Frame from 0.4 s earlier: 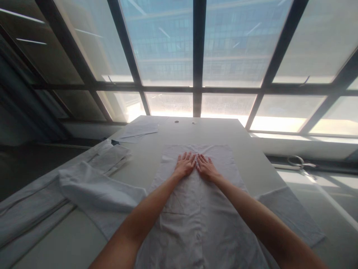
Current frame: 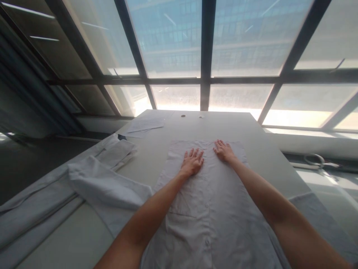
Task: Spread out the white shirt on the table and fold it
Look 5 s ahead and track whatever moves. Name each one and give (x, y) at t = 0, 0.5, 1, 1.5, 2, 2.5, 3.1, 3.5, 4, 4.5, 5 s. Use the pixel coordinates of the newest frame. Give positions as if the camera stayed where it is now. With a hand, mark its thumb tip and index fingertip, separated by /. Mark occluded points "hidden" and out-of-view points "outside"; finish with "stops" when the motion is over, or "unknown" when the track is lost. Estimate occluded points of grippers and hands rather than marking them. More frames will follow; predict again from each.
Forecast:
white long-sleeved shirt: (207, 206) (207, 206) (207, 206) (204, 206) (205, 200) (205, 198) stops
left hand: (203, 159)/(203, 151) (202, 159)/(202, 151) (202, 190)/(201, 175) (182, 203)/(184, 188) (186, 191)/(188, 177) (187, 191)/(188, 179) (196, 192)/(197, 178) (193, 191)/(195, 178) stops
right hand: (214, 148)/(215, 142) (207, 167)/(208, 157) (224, 177)/(225, 166) (225, 187)/(224, 175) (218, 185)/(219, 172) (215, 180)/(216, 169) (217, 185)/(218, 172) (218, 185)/(218, 173) stops

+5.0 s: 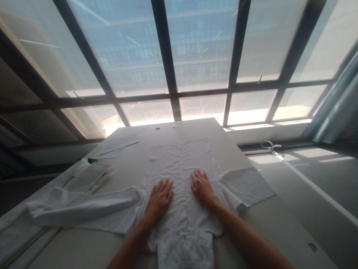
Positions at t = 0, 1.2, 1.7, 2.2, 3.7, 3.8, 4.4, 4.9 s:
right hand: (192, 184)/(191, 174) (251, 176)/(253, 171) (256, 179)/(253, 173) (205, 177)/(201, 170) (222, 184)/(217, 178) (228, 188)/(224, 180) (229, 192)/(223, 186) (230, 182)/(226, 176)

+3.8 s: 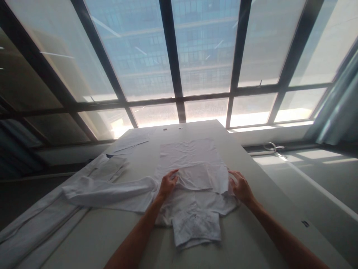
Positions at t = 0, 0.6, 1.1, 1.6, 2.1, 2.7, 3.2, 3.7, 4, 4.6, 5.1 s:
left hand: (176, 176)/(178, 169) (160, 151)/(156, 145) (161, 162)/(160, 160) (159, 162)/(156, 160) (159, 160)/(157, 157) (163, 152)/(158, 148) (165, 157)/(158, 148) (166, 158)/(159, 148) (167, 158)/(167, 152) (199, 171)/(199, 164) (238, 209)/(240, 191)
right hand: (230, 177)/(226, 171) (231, 181)/(226, 177) (232, 173)/(228, 169) (222, 165)/(224, 166) (232, 190)/(231, 184) (233, 198)/(227, 198) (222, 166)/(221, 166) (223, 166)/(224, 168) (222, 166)/(223, 168) (224, 164)/(225, 165) (230, 160)/(228, 160)

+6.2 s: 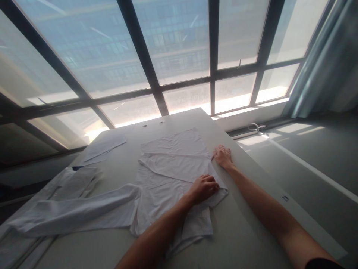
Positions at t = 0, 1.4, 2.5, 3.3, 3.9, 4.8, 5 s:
left hand: (219, 189)/(219, 190) (148, 153)/(147, 154) (192, 164)/(190, 157) (163, 157)/(159, 153) (163, 157)/(159, 152) (159, 154)/(154, 151) (159, 154)/(155, 151)
right hand: (214, 152)/(215, 149) (216, 152)/(215, 149) (216, 151)/(215, 147) (203, 164)/(202, 155) (197, 175)/(197, 164) unknown

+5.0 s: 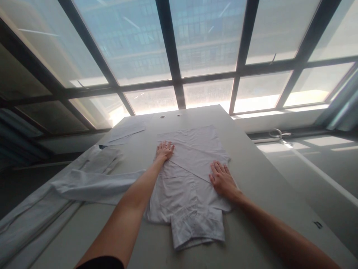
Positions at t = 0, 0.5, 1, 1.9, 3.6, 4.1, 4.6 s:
left hand: (173, 146)/(169, 142) (173, 146)/(169, 142) (173, 146)/(169, 142) (173, 146)/(169, 142) (173, 147)/(169, 143) (175, 145)/(172, 140) (192, 171)/(192, 162)
right hand: (211, 175)/(211, 164) (228, 159)/(229, 154) (202, 163)/(202, 153) (203, 144)/(205, 137) (223, 133)/(219, 133) (227, 138)/(223, 137) unknown

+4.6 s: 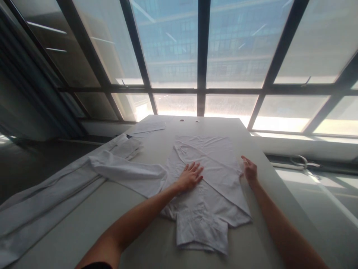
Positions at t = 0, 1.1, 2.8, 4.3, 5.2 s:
left hand: (203, 176)/(203, 168) (199, 193)/(201, 181) (112, 172)/(110, 167) (212, 200)/(217, 188) (158, 200)/(162, 181)

